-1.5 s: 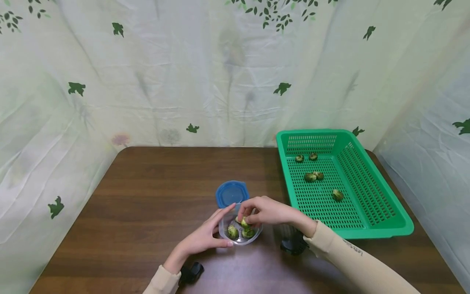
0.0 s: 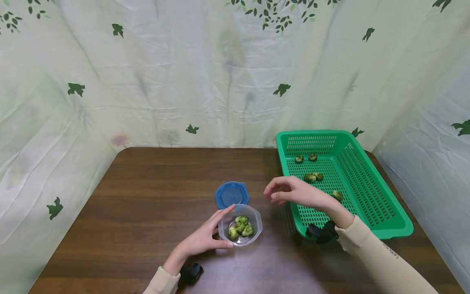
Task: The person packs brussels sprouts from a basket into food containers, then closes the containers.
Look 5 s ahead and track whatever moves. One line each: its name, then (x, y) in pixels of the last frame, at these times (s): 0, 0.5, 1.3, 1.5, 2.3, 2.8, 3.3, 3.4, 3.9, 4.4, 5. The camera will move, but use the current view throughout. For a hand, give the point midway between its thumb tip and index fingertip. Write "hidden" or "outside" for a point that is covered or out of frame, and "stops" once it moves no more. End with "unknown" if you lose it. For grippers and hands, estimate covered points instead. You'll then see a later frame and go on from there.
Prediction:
green brussels sprout: (337, 195) (337, 195) (337, 195) (337, 195) (337, 195) (337, 195) (338, 196) (337, 194) (332, 187) (324, 185) (312, 185)
right hand: (261, 196) (278, 184) (306, 176) (312, 176) (325, 181) (327, 190) (327, 192) (327, 190) (322, 185) (315, 182) (303, 183)

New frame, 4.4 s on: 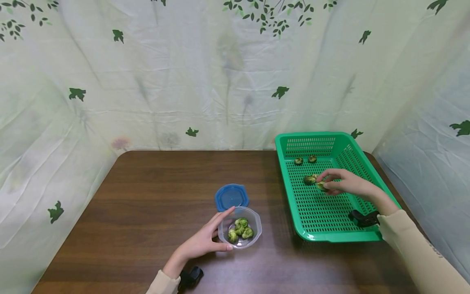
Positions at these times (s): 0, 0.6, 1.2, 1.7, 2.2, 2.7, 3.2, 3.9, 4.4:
green brussels sprout: (322, 186) (310, 186) (295, 192) (273, 205) (259, 216) (249, 224) (244, 234) (242, 240) (242, 240)
right hand: (314, 183) (302, 184) (286, 191) (265, 204) (250, 214) (241, 223) (237, 231) (240, 223) (246, 211)

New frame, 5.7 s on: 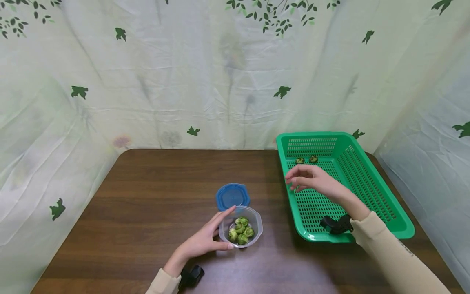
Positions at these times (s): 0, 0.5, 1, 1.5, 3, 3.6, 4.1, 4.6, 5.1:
green brussels sprout: (310, 180) (310, 180) (310, 180) (310, 180) (310, 180) (308, 175) (303, 175) (295, 178) (285, 184)
right hand: (282, 180) (296, 174) (304, 171) (306, 172) (304, 175) (302, 171) (297, 172) (289, 175) (277, 183)

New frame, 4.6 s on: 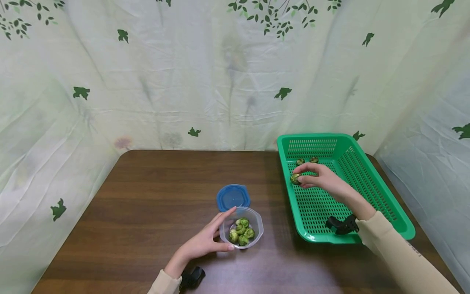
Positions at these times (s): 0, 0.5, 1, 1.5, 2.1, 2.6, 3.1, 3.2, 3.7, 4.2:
green brussels sprout: (296, 179) (286, 185) (271, 197) (258, 207) (245, 219) (237, 224) (233, 227) stops
right hand: (289, 176) (278, 184) (263, 195) (250, 204) (236, 217) (231, 221) (231, 221) (232, 220) (244, 209) (257, 197)

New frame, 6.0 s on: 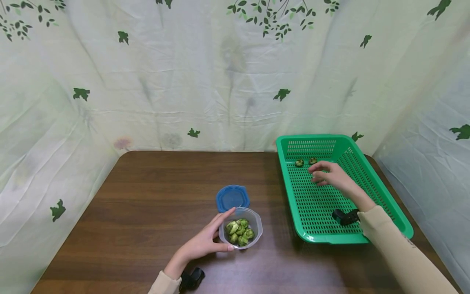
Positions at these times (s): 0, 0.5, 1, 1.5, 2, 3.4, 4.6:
small brownish-green brussels sprout: (318, 180) (318, 180) (318, 180) (318, 180) (319, 180) (306, 175) (286, 181)
right hand: (304, 171) (309, 171) (310, 172) (310, 176) (310, 177) (299, 172) (280, 178)

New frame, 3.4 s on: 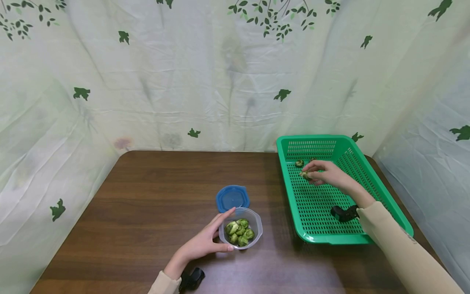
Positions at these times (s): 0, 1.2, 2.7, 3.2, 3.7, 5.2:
small brownish-green brussels sprout: (306, 176) (287, 181) (254, 217) (250, 224) stops
right hand: (299, 172) (280, 178) (245, 216) (244, 218) (245, 214) (274, 174)

